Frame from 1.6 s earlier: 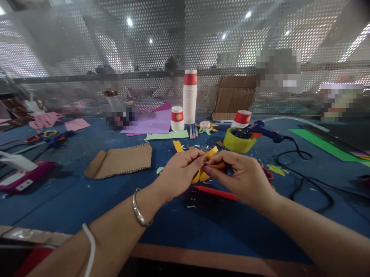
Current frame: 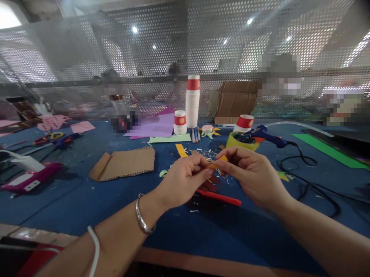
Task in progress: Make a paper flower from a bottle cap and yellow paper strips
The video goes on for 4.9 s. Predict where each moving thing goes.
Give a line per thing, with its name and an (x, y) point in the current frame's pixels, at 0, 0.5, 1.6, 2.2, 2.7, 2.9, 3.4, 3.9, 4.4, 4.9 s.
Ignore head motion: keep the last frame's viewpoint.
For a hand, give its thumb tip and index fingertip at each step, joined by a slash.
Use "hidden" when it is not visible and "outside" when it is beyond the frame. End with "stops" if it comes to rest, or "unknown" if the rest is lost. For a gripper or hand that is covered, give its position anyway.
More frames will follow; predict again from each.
folded yellow paper strip: (216, 163) (215, 167) (212, 169) (212, 161) (215, 163) (216, 164) (206, 162) (184, 143) (181, 142) (185, 144)
left hand: (218, 170)/(212, 174) (221, 173)/(217, 176) (214, 175)/(213, 182) (213, 167)/(212, 173) (219, 177)/(216, 181) (220, 181)/(222, 185) (212, 164)/(212, 174) (189, 145)/(192, 146) (184, 142)/(187, 143) (189, 144)/(193, 146)
right hand: (213, 161)/(217, 160) (217, 161)/(221, 164) (215, 158)/(221, 163) (214, 158)/(218, 166) (219, 154)/(222, 160) (220, 152)/(223, 159) (221, 148)/(222, 158) (233, 161)/(236, 167) (237, 170)/(237, 174) (216, 191)/(209, 190)

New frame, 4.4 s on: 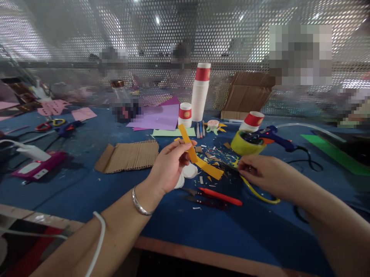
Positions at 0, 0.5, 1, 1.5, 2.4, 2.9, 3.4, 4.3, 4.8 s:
folded yellow paper strip: (188, 143) (192, 146) (193, 146) (191, 144) (188, 144) (193, 149) (197, 153) (202, 161) (197, 156)
small dark thread snips: (206, 199) (206, 199) (204, 194) (203, 190) (220, 182) (221, 183) (218, 186) (220, 190) (225, 180)
left hand: (191, 143)/(195, 144) (197, 147)/(200, 149) (197, 146)/(200, 149) (195, 144)/(199, 147) (193, 144)/(195, 147) (198, 148)/(201, 152) (201, 152)/(203, 158) (208, 161)/(208, 168) (203, 156)/(202, 163)
right hand: (240, 172)/(240, 175) (218, 191)/(212, 189) (216, 192)/(207, 192) (211, 196)/(209, 197) (214, 184)/(214, 176) (217, 184)/(216, 177) (214, 187)/(214, 180) (214, 192)/(214, 190) (217, 186)/(218, 177)

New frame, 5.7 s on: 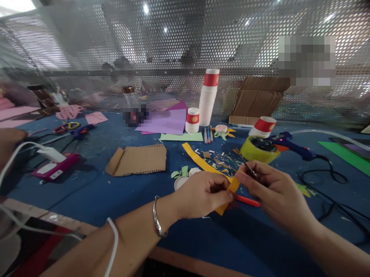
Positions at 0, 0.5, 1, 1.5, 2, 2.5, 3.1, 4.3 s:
folded yellow paper strip: (229, 194) (223, 187) (228, 185) (230, 189) (227, 188) (227, 186) (229, 188) (230, 193)
small dark thread snips: (248, 168) (247, 172) (240, 174) (243, 175) (244, 168) (240, 171) (241, 174) (241, 174)
left hand: (237, 198)/(231, 201) (234, 177)/(233, 182) (235, 174)/(238, 178) (239, 178)/(239, 182) (239, 178)/(229, 180) (240, 174)/(231, 177) (239, 178)/(233, 181) (238, 181)/(234, 183)
right hand: (235, 172)/(239, 179) (236, 172)/(235, 179) (236, 173)/(241, 187) (238, 174)/(244, 190) (242, 167)/(243, 182) (236, 169)/(239, 185) (237, 173)/(240, 189) (238, 173)/(242, 189)

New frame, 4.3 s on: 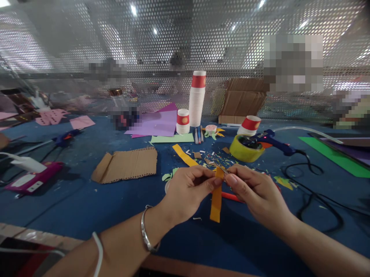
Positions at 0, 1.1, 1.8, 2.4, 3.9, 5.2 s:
folded yellow paper strip: (217, 194) (211, 198) (215, 180) (212, 173) (208, 176) (221, 184)
small dark thread snips: (228, 175) (229, 171) (235, 175) (227, 169) (231, 178) (248, 165)
left hand: (224, 181)/(221, 184) (227, 186)/(222, 189) (224, 182)/(222, 186) (215, 175)/(213, 179) (213, 178)/(213, 182) (228, 211)/(218, 222)
right hand: (224, 174)/(229, 189) (222, 173)/(227, 184) (220, 175)/(224, 183) (224, 172)/(227, 185) (223, 178)/(235, 196) (230, 169)/(233, 170)

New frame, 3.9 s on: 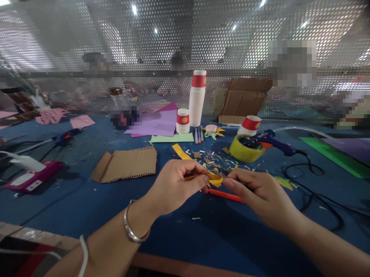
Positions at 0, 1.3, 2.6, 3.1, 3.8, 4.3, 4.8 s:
folded yellow paper strip: (207, 176) (221, 184) (207, 167) (200, 171) (216, 190) (221, 193) (222, 197)
small dark thread snips: (230, 178) (248, 165) (232, 181) (233, 186) (238, 166) (229, 172) (231, 176)
left hand: (212, 178)/(212, 182) (227, 212)/(217, 223) (210, 165)/(213, 164) (211, 176)/(214, 191) (221, 174)/(219, 184) (222, 177)/(223, 186) (223, 179)/(224, 188)
right hand: (222, 178)/(235, 196) (229, 169)/(233, 170) (215, 181)/(219, 186) (223, 189)/(221, 189) (230, 169)/(228, 174) (227, 174)/(230, 190) (227, 176)/(233, 194)

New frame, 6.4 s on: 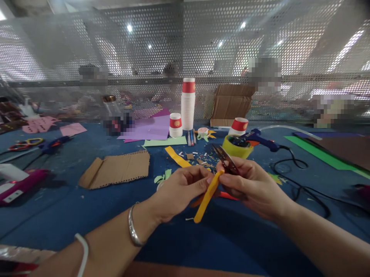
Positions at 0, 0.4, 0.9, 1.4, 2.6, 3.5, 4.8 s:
folded yellow paper strip: (209, 195) (205, 197) (209, 187) (215, 191) (194, 188) (194, 189) (205, 201)
small dark thread snips: (226, 162) (224, 169) (215, 168) (215, 168) (214, 165) (212, 170) (221, 174)
left hand: (220, 178)/(214, 187) (219, 185)/(211, 185) (212, 170)/(209, 173) (216, 173)/(212, 177) (208, 172)/(204, 178) (211, 175)/(206, 179) (213, 213)/(216, 191)
right hand: (217, 176)/(221, 177) (210, 176)/(219, 180) (214, 164)/(219, 183) (213, 166)/(220, 187) (212, 162)/(217, 178) (210, 167)/(220, 186) (215, 176)/(221, 180)

